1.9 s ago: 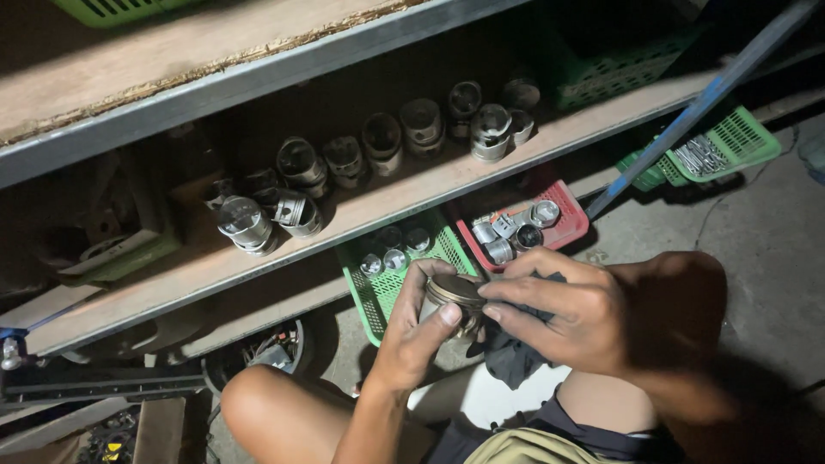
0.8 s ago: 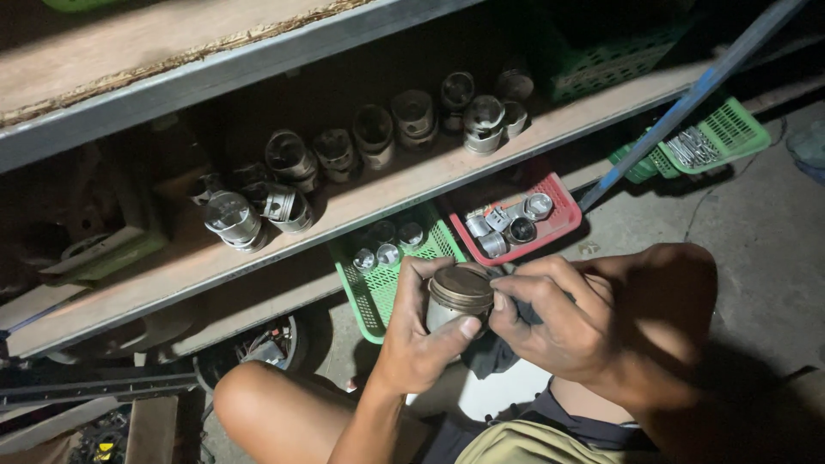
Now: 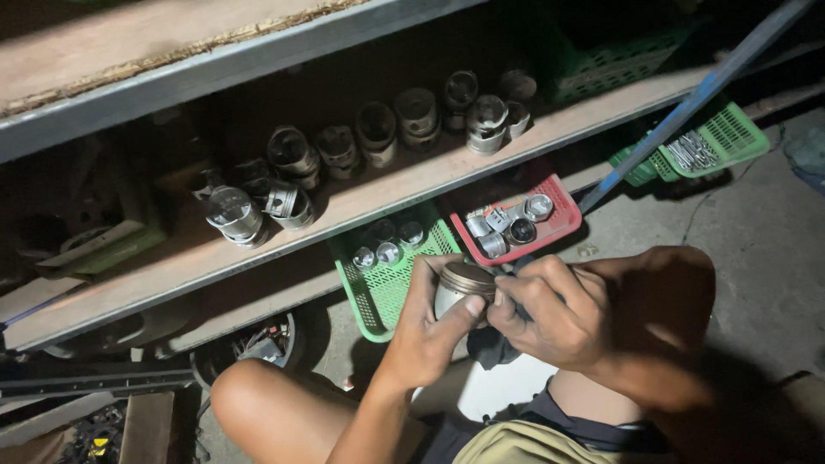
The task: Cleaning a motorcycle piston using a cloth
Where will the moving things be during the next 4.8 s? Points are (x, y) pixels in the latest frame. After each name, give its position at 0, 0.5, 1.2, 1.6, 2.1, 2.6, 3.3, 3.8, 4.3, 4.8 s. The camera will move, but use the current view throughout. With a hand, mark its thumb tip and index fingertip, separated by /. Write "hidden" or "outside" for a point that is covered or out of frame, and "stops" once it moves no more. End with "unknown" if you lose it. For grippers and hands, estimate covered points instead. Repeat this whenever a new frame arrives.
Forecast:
metal piston with dark crown: (464, 293) (458, 289) (448, 293) (444, 297) (447, 287) (443, 290) (440, 299) (438, 304) stops
dark cloth: (492, 345) (495, 346) (489, 353) (483, 357) (488, 355) (485, 350) (488, 359) (491, 360) (492, 363) (481, 360)
left hand: (474, 304)/(465, 263) (466, 301)/(466, 260) (460, 303)/(456, 265) (460, 309)/(446, 263) (464, 296)/(454, 254) (457, 300)/(460, 270) (458, 306)/(456, 276) (452, 315)/(441, 282) (453, 320)/(436, 284) (452, 308)/(441, 279)
right hand: (498, 285)/(505, 277) (490, 283)/(493, 279) (475, 296)/(487, 289) (480, 297)/(482, 283) (484, 288)/(488, 276) (473, 282)/(474, 289) (476, 283)/(473, 285) (472, 296)/(471, 281) (470, 297)/(470, 285) (463, 298)/(461, 287)

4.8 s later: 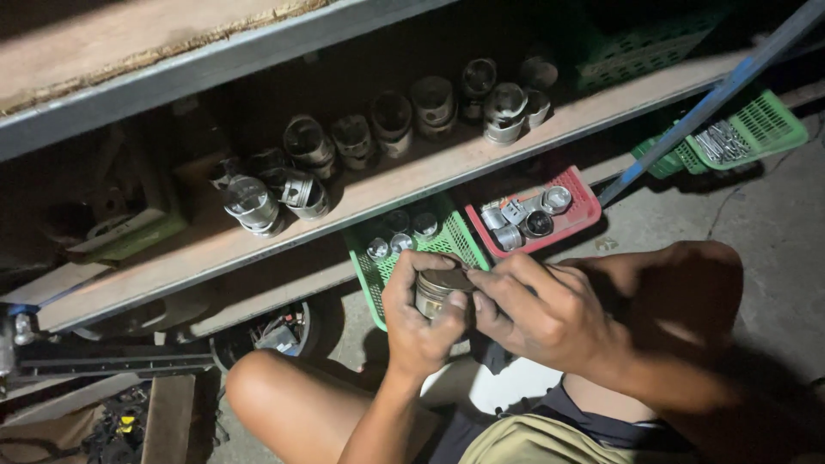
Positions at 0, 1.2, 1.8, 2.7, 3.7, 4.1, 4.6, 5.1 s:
metal piston with dark crown: (443, 294) (453, 287) (471, 287) (485, 288) (483, 326) (488, 316) (490, 307) (494, 308)
dark cloth: (492, 351) (499, 346) (497, 360) (495, 356) (505, 381) (502, 375) (502, 361) (506, 364)
left hand: (464, 298)/(453, 268) (474, 311)/(456, 254) (462, 298)/(459, 250) (470, 311)/(449, 244) (455, 347)/(473, 243) (457, 326)/(464, 237) (442, 324)/(450, 242) (444, 330)/(454, 244)
right hand: (475, 288)/(474, 277) (488, 294)/(478, 289) (475, 332)/(468, 307) (481, 334)/(476, 286) (505, 327)/(537, 280) (520, 339)/(457, 284) (513, 335)/(486, 329) (518, 336)/(510, 339)

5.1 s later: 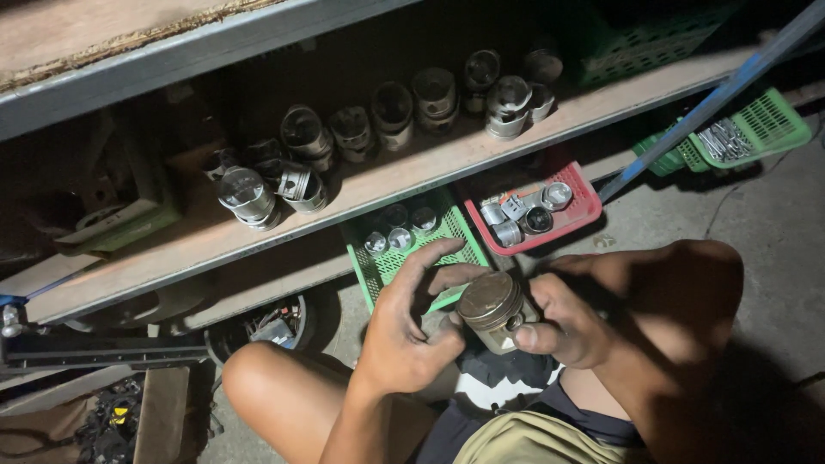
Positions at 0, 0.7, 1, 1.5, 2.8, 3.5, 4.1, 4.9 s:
metal piston with dark crown: (498, 311) (515, 309) (512, 313) (502, 281) (485, 284) (483, 283) (450, 256) hidden
dark cloth: (508, 367) (522, 370) (516, 374) (506, 355) (487, 357) (482, 352) (543, 293) (417, 280)
left hand: (447, 332)/(458, 245) (482, 321)/(488, 286) (475, 302)/(486, 292) (479, 304)/(480, 269) (446, 288)/(464, 263) (445, 278)/(462, 266) (464, 273)/(424, 223) (448, 268)/(429, 230)
right hand: (522, 339)/(512, 341) (544, 296)/(556, 277) (542, 306)/(555, 280) (541, 297)/(528, 279) (510, 291)/(470, 265) (502, 297)/(472, 264) (622, 197)/(583, 197) (435, 309)/(419, 252)

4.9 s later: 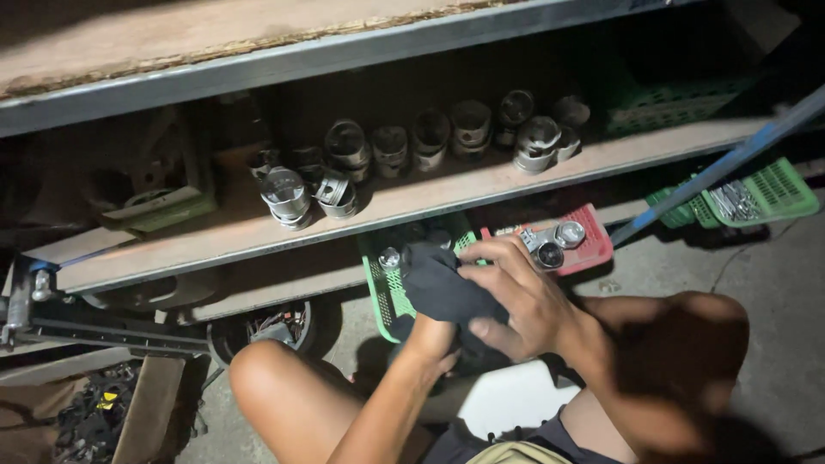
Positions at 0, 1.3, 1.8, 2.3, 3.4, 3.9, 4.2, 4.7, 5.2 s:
metal piston with dark crown: hidden (530, 273) (491, 287) (480, 284) (475, 297) (484, 298) hidden hidden hidden
dark cloth: (454, 294) (518, 334) (475, 354) (540, 288) (555, 273) (536, 277) (466, 293) (473, 298) (486, 286)
left hand: (482, 287)/(465, 248) (511, 292)/(529, 265) (481, 290)/(482, 272) (458, 262)/(473, 265) (448, 266)/(466, 301) (460, 265)/(478, 288) (473, 286)/(470, 276) (462, 293)/(468, 301) (494, 298)/(491, 292)
right hand: (470, 324)/(457, 268) (551, 236)/(510, 260) (519, 289)/(498, 268) (625, 256)/(598, 220) (642, 218)/(625, 208) (560, 295)/(557, 251) (476, 306)/(476, 249) (501, 290)/(474, 274) (507, 299)/(505, 259)

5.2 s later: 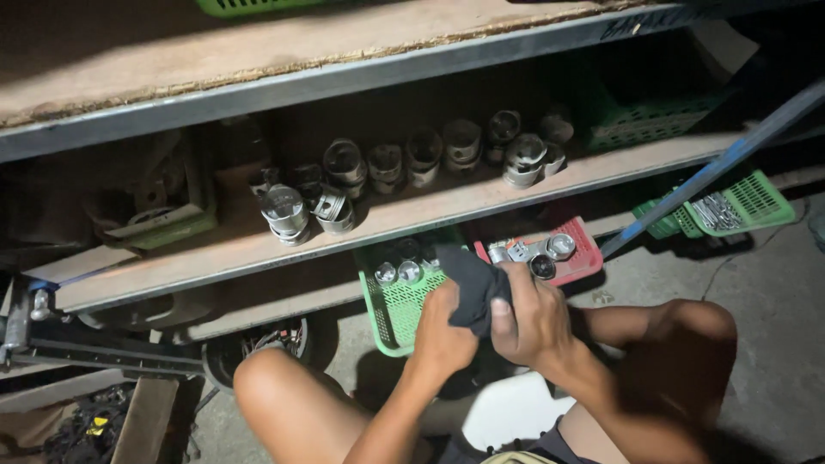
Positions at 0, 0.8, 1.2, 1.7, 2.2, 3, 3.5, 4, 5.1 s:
metal piston with dark crown: hidden (473, 296) (464, 293) (468, 293) (462, 287) (480, 297) (490, 306) (492, 310) (495, 297)
dark cloth: (473, 290) (489, 307) (520, 322) (526, 312) (536, 312) (507, 316) (517, 319) (520, 288) (537, 301)
left hand: (480, 300)/(478, 295) (489, 297)/(464, 289) (442, 271)/(468, 283) (439, 264)/(480, 281) (425, 254)/(479, 295) (474, 288)/(478, 264) (508, 317)/(483, 274) (507, 334)/(486, 280) (472, 286)/(488, 275)
right hand: (493, 301)/(491, 264) (506, 296)/(506, 272) (553, 269)/(584, 353) (542, 239)/(508, 245) (569, 246)/(538, 243) (509, 280)/(496, 272) (516, 265)/(494, 277) (510, 286)/(513, 310) (574, 255)/(538, 256)

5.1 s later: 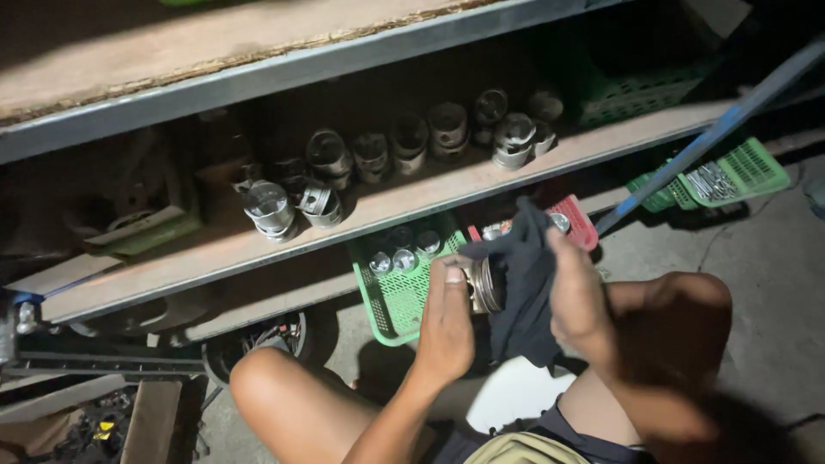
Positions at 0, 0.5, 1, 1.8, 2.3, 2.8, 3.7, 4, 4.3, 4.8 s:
metal piston with dark crown: (478, 286) (494, 299) (488, 305) (486, 306) (499, 312) (508, 304) (400, 259) (410, 265) (422, 263) (435, 263)
dark cloth: (523, 286) (521, 315) (515, 268) (514, 270) (522, 265) (531, 270) (477, 287) (479, 292) (473, 285) (467, 271)
thin metal piston ring: hidden hidden hidden hidden hidden hidden hidden (467, 270) (465, 242) hidden
left hand: (454, 276)/(471, 263) (508, 317)/(494, 279) (507, 323)/(482, 270) (472, 291)/(469, 279) (498, 315)/(485, 283) (518, 328)/(499, 273) (384, 255)/(397, 231) (384, 254)/(413, 232) (392, 252)/(418, 235) (412, 251)/(430, 238)
right hand: (559, 237)/(523, 241) (523, 261)/(497, 280) (504, 280)/(516, 296) (518, 311)/(515, 291) (539, 293)/(532, 298) (554, 266)/(535, 269) (471, 236)/(483, 271) (480, 243)/(489, 282) (493, 233)/(478, 264) (485, 219)/(482, 267)

